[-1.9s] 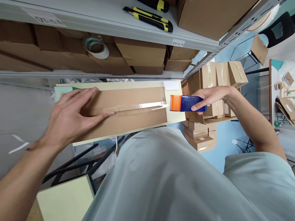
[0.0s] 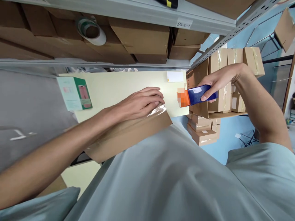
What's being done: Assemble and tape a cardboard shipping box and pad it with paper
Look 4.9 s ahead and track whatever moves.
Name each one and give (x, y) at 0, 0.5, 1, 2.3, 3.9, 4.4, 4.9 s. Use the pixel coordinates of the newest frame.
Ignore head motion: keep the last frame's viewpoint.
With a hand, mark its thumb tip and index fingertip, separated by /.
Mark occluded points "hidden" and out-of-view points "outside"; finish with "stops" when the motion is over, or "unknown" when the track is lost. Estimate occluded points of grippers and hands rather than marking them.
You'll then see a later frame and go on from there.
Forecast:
long brown cardboard shipping box: (129, 132) (129, 134) (129, 134) (126, 135) (117, 127) (121, 125) (124, 111)
orange and blue tape dispenser: (196, 96) (193, 96) (195, 94) (188, 89) outside stops
left hand: (159, 104)/(166, 106) (160, 108)/(165, 105) (163, 110)/(165, 105) (162, 108)/(166, 106) (75, 134)/(21, 122) (73, 135)/(72, 116) (88, 111)/(58, 86)
right hand: (203, 103)/(208, 101) (193, 99)/(204, 97) (192, 74)/(209, 85) (183, 100)/(184, 97) (166, 99)/(167, 73) unknown

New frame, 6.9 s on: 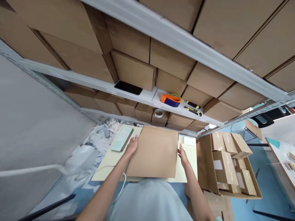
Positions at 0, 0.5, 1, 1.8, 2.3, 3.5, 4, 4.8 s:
long brown cardboard shipping box: (154, 152) (162, 142) (158, 154) (148, 166) outside hidden hidden hidden
left hand: (138, 133)/(138, 135) (122, 139)/(132, 139) (127, 151)/(130, 153) (109, 169)/(113, 164) outside unknown
right hand: (181, 143)/(176, 146) (194, 152)/(186, 150) (189, 158)/(186, 156) (189, 175)/(194, 184) (162, 188)/(169, 187) unknown

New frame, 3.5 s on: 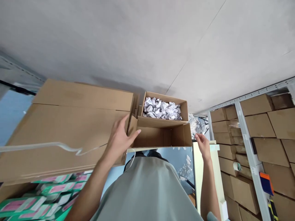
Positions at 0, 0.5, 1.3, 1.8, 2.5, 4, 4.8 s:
crumpled white paper ball: hidden hidden hidden (183, 127) (174, 132) stops
crumpled white paper ball: hidden hidden hidden hidden hidden (176, 134) (163, 132)
left hand: (139, 129)/(129, 116) (148, 118)/(149, 119) (152, 118)/(152, 118) (151, 120)/(151, 119) stops
right hand: (195, 134)/(194, 135) (175, 117)/(174, 112) (176, 116)/(174, 114) (186, 130)/(184, 128) (180, 122)/(179, 120) (177, 133)/(174, 129) (162, 112)/(160, 111)

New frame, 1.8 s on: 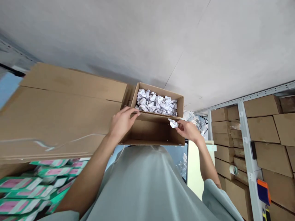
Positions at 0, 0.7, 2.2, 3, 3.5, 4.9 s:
long brown cardboard shipping box: (154, 130) (152, 131) (152, 132) (152, 129) (152, 131) (151, 138)
crumpled white paper ball: (173, 123) (162, 128) stops
crumpled white paper ball: hidden hidden (161, 131) (145, 127) stops
left hand: (138, 113)/(139, 113) (138, 114)/(139, 114) (139, 115)/(139, 114) (138, 114)/(139, 114) (137, 115)/(139, 114) (124, 138)/(119, 130)
right hand: (177, 128)/(176, 125) (172, 118)/(171, 116) (167, 130)/(164, 125) (153, 106)/(152, 105) (154, 107)/(154, 102) (182, 145)/(182, 147)

